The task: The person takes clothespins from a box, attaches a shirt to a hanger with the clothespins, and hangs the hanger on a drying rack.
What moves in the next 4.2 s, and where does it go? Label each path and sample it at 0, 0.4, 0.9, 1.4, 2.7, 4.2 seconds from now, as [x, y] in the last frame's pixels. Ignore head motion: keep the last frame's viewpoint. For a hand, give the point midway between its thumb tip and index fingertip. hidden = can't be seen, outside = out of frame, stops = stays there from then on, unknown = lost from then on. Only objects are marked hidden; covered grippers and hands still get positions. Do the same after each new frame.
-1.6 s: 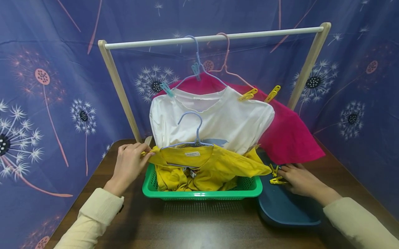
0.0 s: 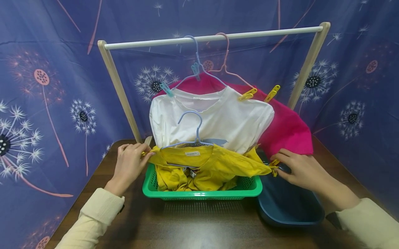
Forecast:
yellow clothespin: [274, 164] [272, 156] [262, 145] [251, 146] [236, 147] [235, 149]
right hand: [279, 169] [276, 157] [267, 145] [259, 147] [246, 146] [248, 147]

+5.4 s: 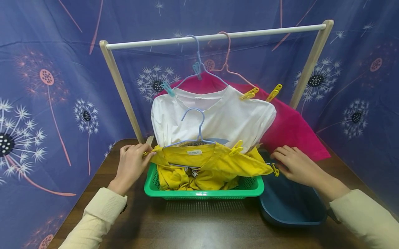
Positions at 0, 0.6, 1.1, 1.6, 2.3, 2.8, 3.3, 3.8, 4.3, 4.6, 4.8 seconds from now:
yellow clothespin: [276, 170] [276, 170] [276, 171] [276, 171] [276, 171] [277, 175] [280, 179] [278, 181] stops
right hand: [280, 164] [283, 169] [284, 170] [283, 171] [284, 173] [286, 174] [288, 178] [288, 180] [285, 183] [283, 180] [283, 179]

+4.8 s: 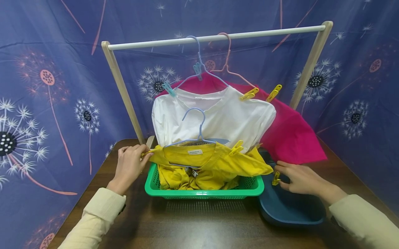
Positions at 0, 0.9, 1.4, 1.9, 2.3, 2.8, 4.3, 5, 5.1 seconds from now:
yellow clothespin: [276, 178] [272, 158] [266, 146] [252, 131] [239, 131] [223, 135] [174, 140] [160, 141] [158, 142]
light blue wire hanger: [201, 137] [201, 137] [201, 137] [202, 136] [202, 136] [205, 136] [206, 126] [205, 136] [205, 136]
left hand: [153, 155] [152, 155] [152, 155] [153, 154] [156, 152] [160, 153] [152, 156] stops
right hand: [282, 179] [279, 161] [274, 147] [259, 131] [246, 131] [230, 136] [176, 143] [163, 142] [161, 143]

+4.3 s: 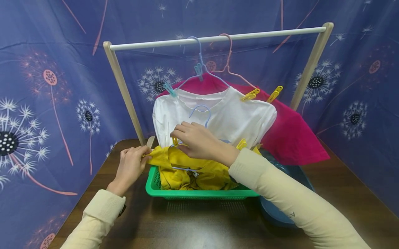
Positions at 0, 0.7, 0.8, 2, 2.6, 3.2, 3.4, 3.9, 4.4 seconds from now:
yellow clothespin: [175, 140] [161, 141] [159, 142] [156, 147] [156, 149] stops
yellow printed T-shirt: [206, 169] [202, 170] [201, 170] [195, 174] [195, 175] [197, 171] [202, 170] [207, 170] [207, 167]
light blue wire hanger: [207, 126] [206, 136] [206, 136] [205, 139] [205, 140] [205, 138] [205, 138] [207, 123] [205, 137]
right hand: [178, 143] [164, 142] [162, 143] [158, 145] [159, 148] [159, 144] [164, 143] [182, 144] [212, 141]

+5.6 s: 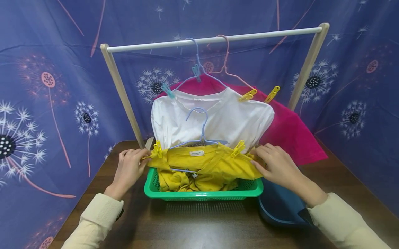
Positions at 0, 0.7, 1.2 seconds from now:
yellow clothespin: [238, 149] [238, 149] [238, 135]
yellow clothespin: [158, 149] [156, 148] [150, 138]
yellow printed T-shirt: [205, 168] [205, 167] [201, 161]
light blue wire hanger: [203, 138] [203, 138] [196, 124]
left hand: [153, 159] [152, 158] [147, 148]
right hand: [257, 162] [258, 163] [261, 148]

